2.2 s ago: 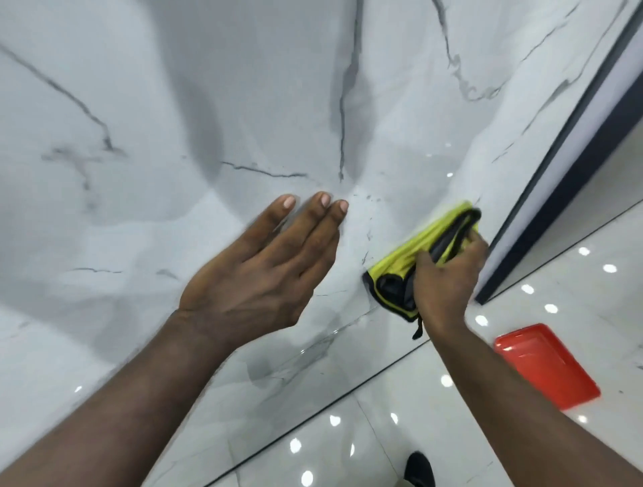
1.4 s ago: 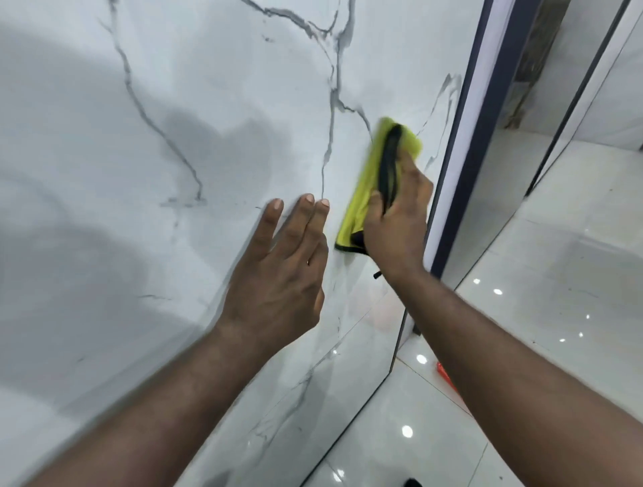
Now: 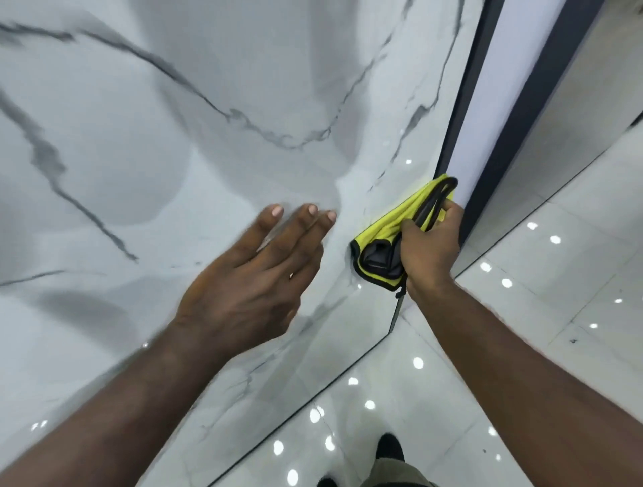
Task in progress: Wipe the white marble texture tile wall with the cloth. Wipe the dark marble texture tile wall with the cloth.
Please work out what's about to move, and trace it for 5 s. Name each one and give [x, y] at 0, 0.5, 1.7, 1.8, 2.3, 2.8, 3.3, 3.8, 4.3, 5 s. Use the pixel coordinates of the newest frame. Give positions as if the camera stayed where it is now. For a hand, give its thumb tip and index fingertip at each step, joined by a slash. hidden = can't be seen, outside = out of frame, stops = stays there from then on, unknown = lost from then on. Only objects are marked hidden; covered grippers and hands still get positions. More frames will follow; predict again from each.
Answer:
yellow cloth with black trim: [397, 233] [400, 54] hidden hidden outside outside outside hidden hidden hidden
left hand: [288, 265]/[308, 219] [228, 160]/[209, 49] unknown
right hand: [407, 222]/[434, 202] [421, 38]/outside unknown

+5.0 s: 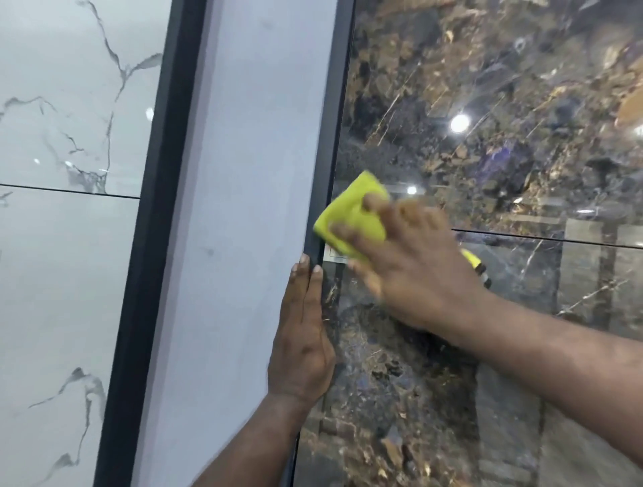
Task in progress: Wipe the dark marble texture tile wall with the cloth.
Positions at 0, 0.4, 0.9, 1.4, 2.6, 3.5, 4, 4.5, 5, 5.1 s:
yellow cloth with black trim: [374, 221] [365, 260] [400, 233] [433, 287] [542, 236] outside outside outside outside outside
left hand: [307, 314]/[312, 266] [305, 314]/[295, 266] [304, 315]/[296, 267] [354, 322]/[334, 271] [363, 333]/[351, 279] [540, 299]/[531, 233] [566, 320]/[561, 255] [568, 325]/[563, 258] stops
right hand: [357, 261]/[341, 222] [358, 300]/[333, 265] [385, 279]/[374, 230] [417, 328]/[395, 284] [502, 258]/[519, 203] [641, 345]/[641, 293] outside outside outside outside

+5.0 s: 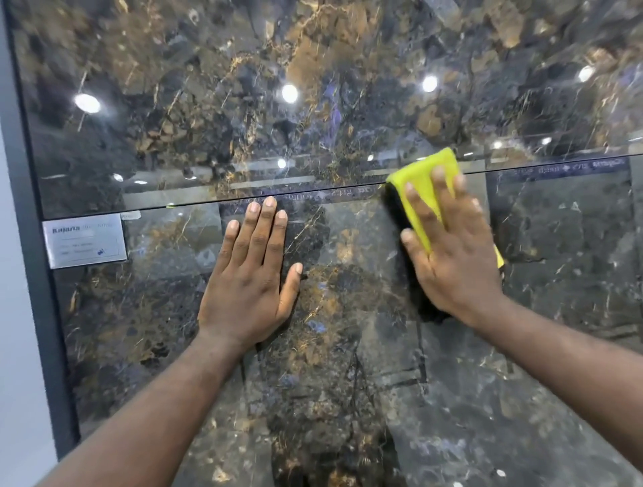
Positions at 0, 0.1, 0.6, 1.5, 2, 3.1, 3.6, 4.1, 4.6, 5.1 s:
yellow cloth with black trim: [434, 206] [417, 227] [415, 232] [446, 224] [536, 186] [520, 232] [563, 217] [602, 199] [635, 170] [629, 198]
left hand: [293, 263]/[272, 210] [293, 263]/[271, 210] [292, 263]/[271, 211] [343, 252]/[322, 202] [443, 224]/[437, 175] [455, 241]/[435, 192] [455, 242]/[435, 192] [458, 243]/[434, 192] [561, 204]/[537, 156] [564, 215]/[545, 161]
right hand: [409, 232]/[417, 186] [401, 260]/[398, 218] [388, 267]/[388, 220] [449, 254]/[437, 218] [520, 216]/[523, 172] [523, 260]/[517, 220] [552, 241]/[552, 200] [581, 210]/[595, 167] [615, 189]/[631, 145] [623, 234]/[628, 191]

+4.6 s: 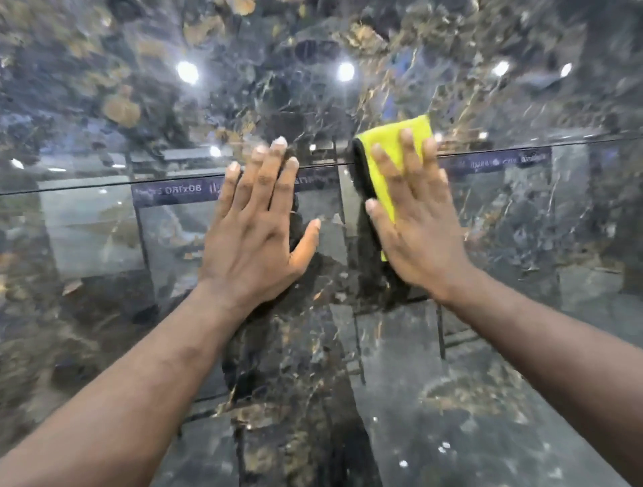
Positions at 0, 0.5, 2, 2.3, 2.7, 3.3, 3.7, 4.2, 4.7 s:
yellow cloth with black trim: [395, 176] [393, 209] [521, 179] [510, 205] [515, 207] [546, 201] [545, 219] [623, 168] outside
left hand: [309, 217]/[277, 157] [319, 229]/[286, 163] [428, 227]/[407, 168] [438, 230]/[422, 174] [439, 231]/[423, 175] [441, 233]/[425, 176] [444, 233]/[426, 175] [521, 211]/[504, 160] [571, 214]/[564, 161]
right hand: [376, 198]/[390, 146] [389, 251]/[391, 200] [520, 208]/[512, 150] [528, 237]/[515, 185] [531, 249]/[517, 203] [547, 223]/[547, 171] [551, 240]/[547, 190] [616, 200]/[616, 148] outside

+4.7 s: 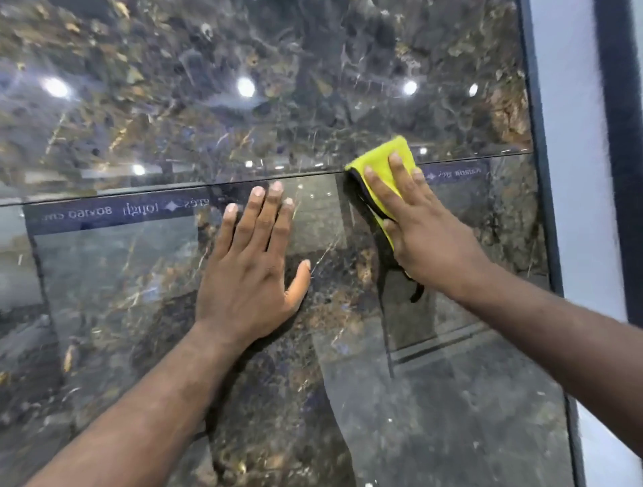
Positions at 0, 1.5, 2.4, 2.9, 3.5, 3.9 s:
yellow cloth with black trim: [384, 186] [381, 233] [487, 193] [512, 217] [542, 235] [538, 240]
left hand: [300, 258]/[277, 196] [305, 267]/[278, 204] [442, 224]/[423, 174] [445, 233]/[427, 179] stops
right hand: [389, 230]/[369, 175] [394, 274]/[370, 222] [500, 233]/[493, 187] [509, 247]/[510, 207] [534, 248]/[552, 212] [528, 259]/[539, 222]

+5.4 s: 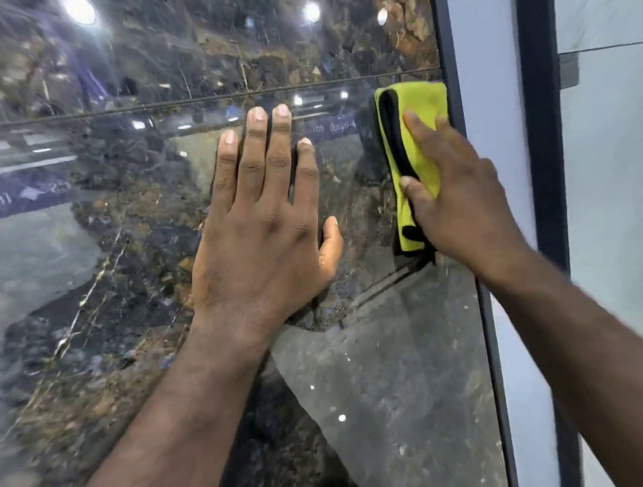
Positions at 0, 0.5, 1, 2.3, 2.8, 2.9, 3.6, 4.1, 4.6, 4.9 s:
yellow cloth with black trim: [412, 156] [415, 135] [390, 155] [194, 254] [192, 296] [220, 287] outside outside outside outside
left hand: [328, 213]/[292, 132] [322, 212]/[286, 139] [317, 212]/[276, 142] [78, 369]/outside [80, 365]/outside [84, 363]/outside outside outside outside outside
right hand: [405, 184]/[414, 112] [404, 174]/[407, 100] [378, 216]/[380, 139] [210, 298]/[152, 213] [212, 349]/[160, 279] [221, 332]/[186, 254] outside outside outside outside

